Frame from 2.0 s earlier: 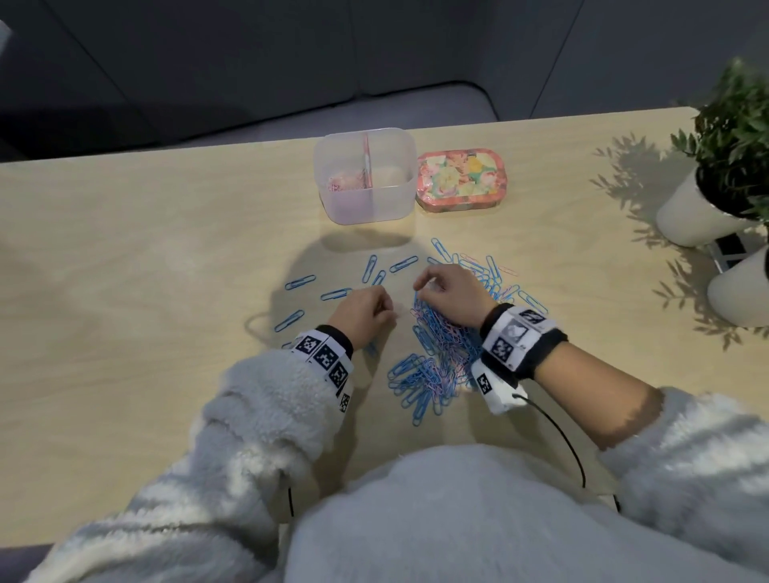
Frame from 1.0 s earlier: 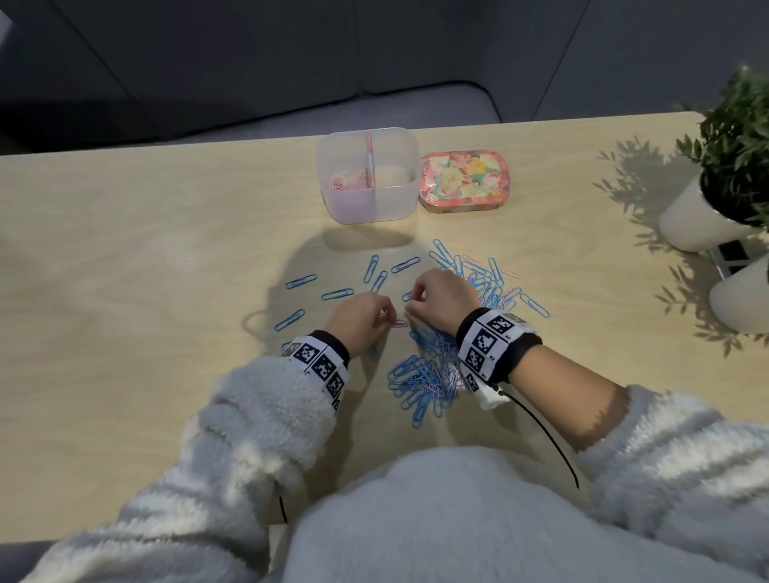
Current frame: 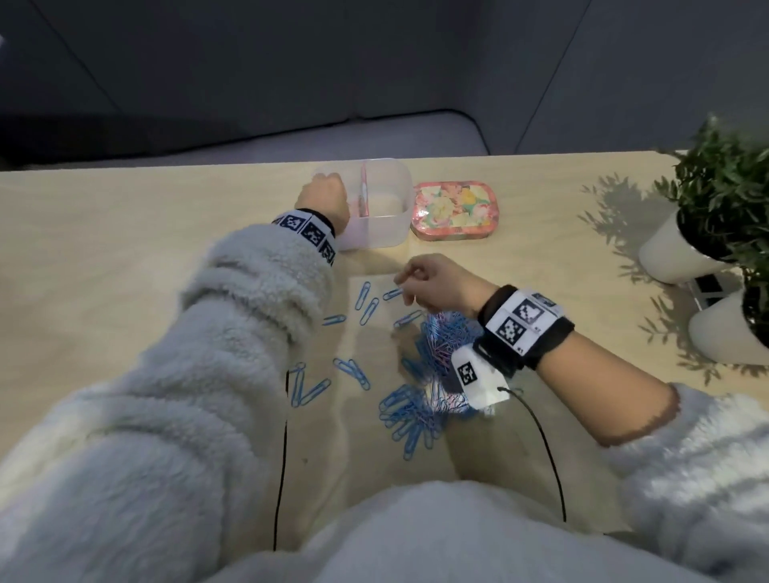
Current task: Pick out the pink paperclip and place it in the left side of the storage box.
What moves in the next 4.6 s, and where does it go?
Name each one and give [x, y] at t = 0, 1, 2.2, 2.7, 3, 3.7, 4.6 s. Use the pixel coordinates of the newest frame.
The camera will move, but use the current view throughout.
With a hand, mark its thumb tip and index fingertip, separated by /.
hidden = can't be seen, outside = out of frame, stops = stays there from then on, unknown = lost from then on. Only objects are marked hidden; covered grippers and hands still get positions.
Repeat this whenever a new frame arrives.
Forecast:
pink paperclip: hidden hidden hidden hidden [415, 300] [342, 306] hidden
left hand: [338, 202]/[336, 195] [405, 344]/[412, 337] [390, 329]/[400, 324] [425, 315]/[437, 314] [422, 302]/[422, 301] [354, 306]/[360, 306] [395, 301]/[391, 304]
right hand: [407, 286]/[397, 286] [446, 259]/[433, 264] [459, 298]/[460, 307] [513, 301]/[511, 302] [502, 305]/[500, 310] [409, 325]/[412, 324] [469, 310]/[458, 300]

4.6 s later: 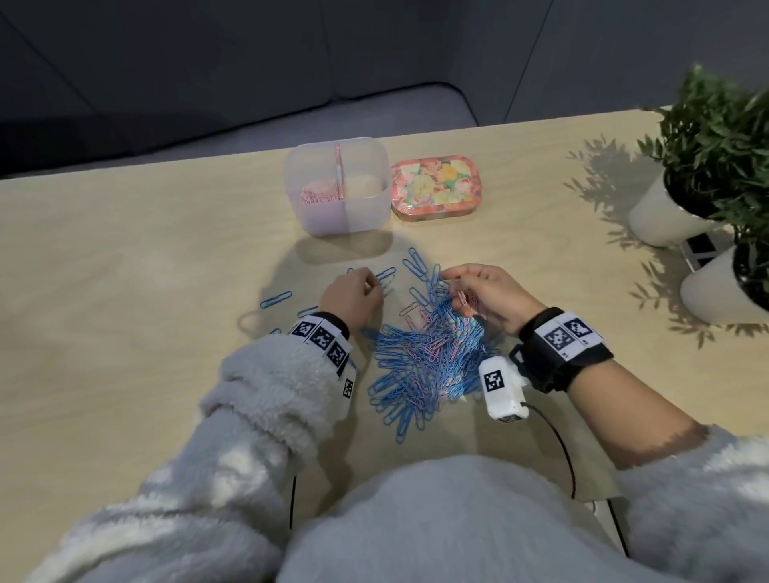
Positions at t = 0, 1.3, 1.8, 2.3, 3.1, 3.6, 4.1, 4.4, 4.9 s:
left hand: [379, 286]/[375, 289] [411, 302]/[410, 307] [406, 328]/[403, 325] [404, 315]/[399, 312] [345, 222]/[349, 222] [307, 175]/[315, 167] [360, 330]/[368, 331] [406, 323]/[406, 317] [401, 325]/[404, 299]
right hand: [454, 290]/[442, 280] [425, 312]/[433, 309] [454, 289]/[448, 284] [436, 323]/[446, 330] [423, 322]/[424, 319] [387, 217]/[383, 221] [316, 154]/[311, 160] [442, 238]/[440, 249] [445, 301]/[443, 292]

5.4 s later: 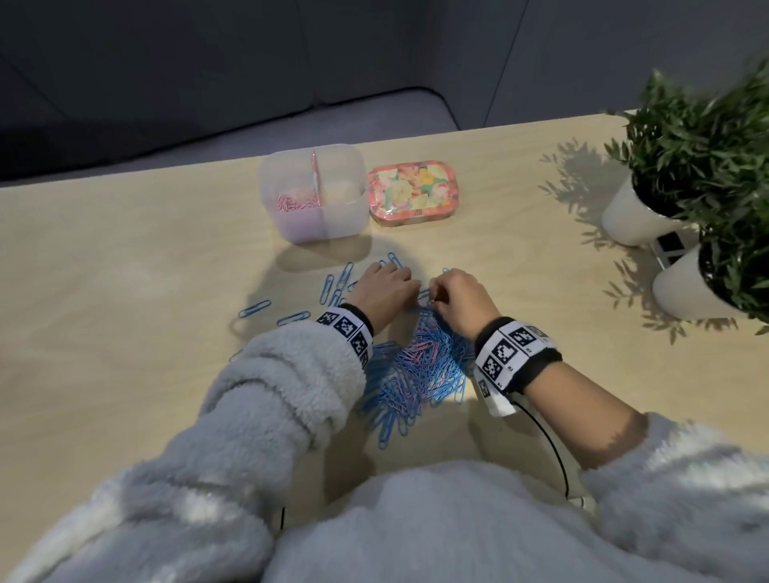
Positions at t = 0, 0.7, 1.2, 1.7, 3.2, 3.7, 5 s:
left hand: [408, 290]/[410, 287] [403, 311]/[401, 311] [416, 303]/[428, 310] [410, 319]/[409, 317] [453, 305]/[450, 304] [410, 281]/[421, 286] [388, 324]/[385, 327]
right hand: [437, 304]/[433, 305] [447, 304]/[444, 305] [492, 296]/[485, 299] [480, 306]/[490, 305] [495, 304]/[489, 299] [478, 320]/[486, 325] [446, 339]/[452, 340]

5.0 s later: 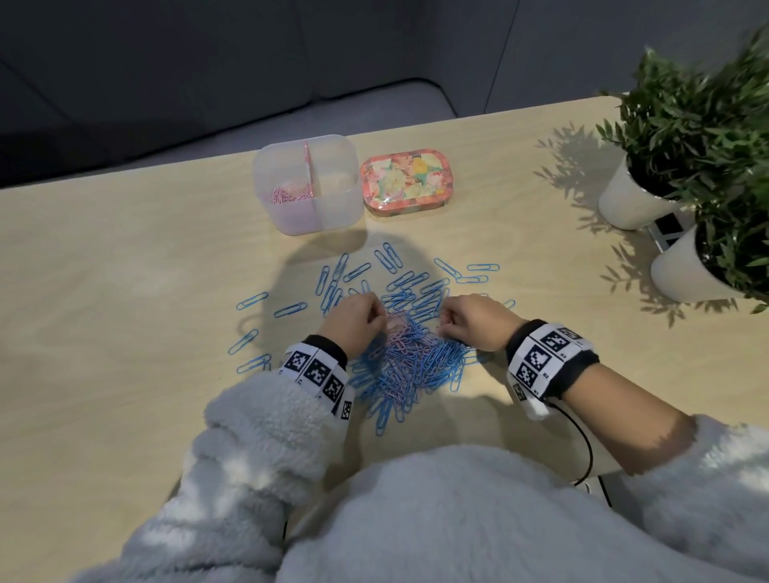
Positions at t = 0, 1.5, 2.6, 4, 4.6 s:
left hand: [383, 313]/[381, 316] [384, 312]/[381, 315] [279, 157]/[286, 151] [350, 300]/[346, 300] [361, 333]/[362, 330]
right hand: [441, 327]/[447, 327] [418, 307]/[424, 300] [386, 259]/[388, 256] [394, 334]/[391, 330] [435, 307]/[432, 303]

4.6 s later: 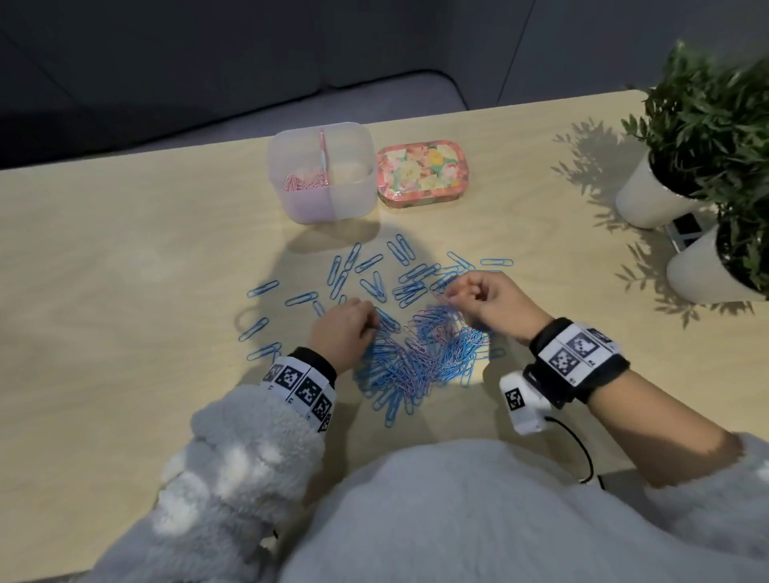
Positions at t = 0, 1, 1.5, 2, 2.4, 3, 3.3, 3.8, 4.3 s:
left hand: [372, 324]/[374, 321] [388, 285]/[389, 281] [426, 304]/[424, 304] [380, 288]/[390, 290] [397, 317]/[396, 326] [392, 329]/[389, 327] [401, 353]/[396, 345] [376, 322]/[377, 327] [383, 301]/[371, 323]
right hand: [448, 301]/[446, 296] [444, 276]/[462, 293] [454, 283]/[459, 292] [429, 325]/[432, 315] [409, 324]/[407, 312] [419, 316]/[419, 318] [444, 280]/[431, 278] [416, 297]/[432, 299] [428, 318]/[437, 332]

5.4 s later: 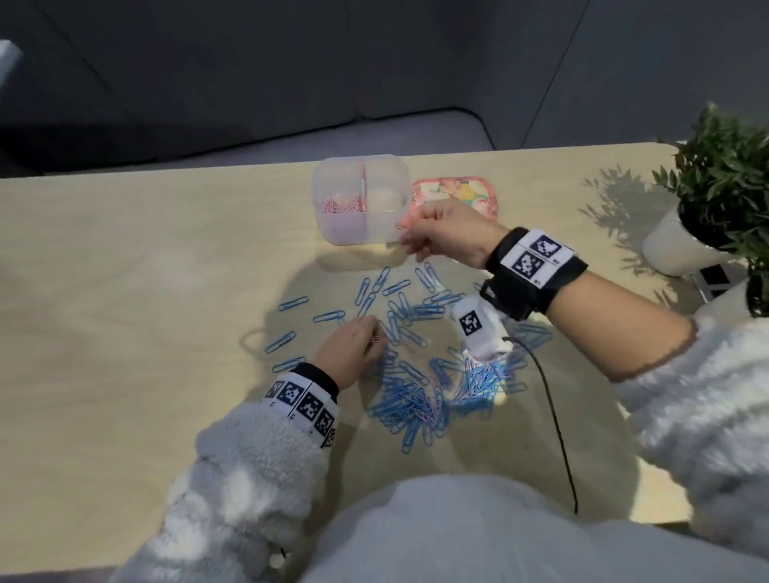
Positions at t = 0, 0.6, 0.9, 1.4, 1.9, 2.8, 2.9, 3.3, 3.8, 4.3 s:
left hand: [380, 340]/[376, 340] [335, 216]/[327, 220] [347, 193]/[343, 179] [452, 344]/[461, 337] [458, 347]/[467, 339] [469, 352]/[471, 346] [475, 347]/[474, 342] [460, 341]/[456, 339] [465, 328]/[482, 338] [466, 366]/[458, 350]
right hand: [408, 237]/[404, 232] [343, 162]/[340, 176] [436, 220]/[430, 227] [515, 352]/[501, 349] [507, 339]/[486, 338] [495, 352]/[492, 353] [502, 346]/[502, 349] [555, 330]/[537, 329] [516, 364]/[525, 366] [496, 360]/[492, 352]

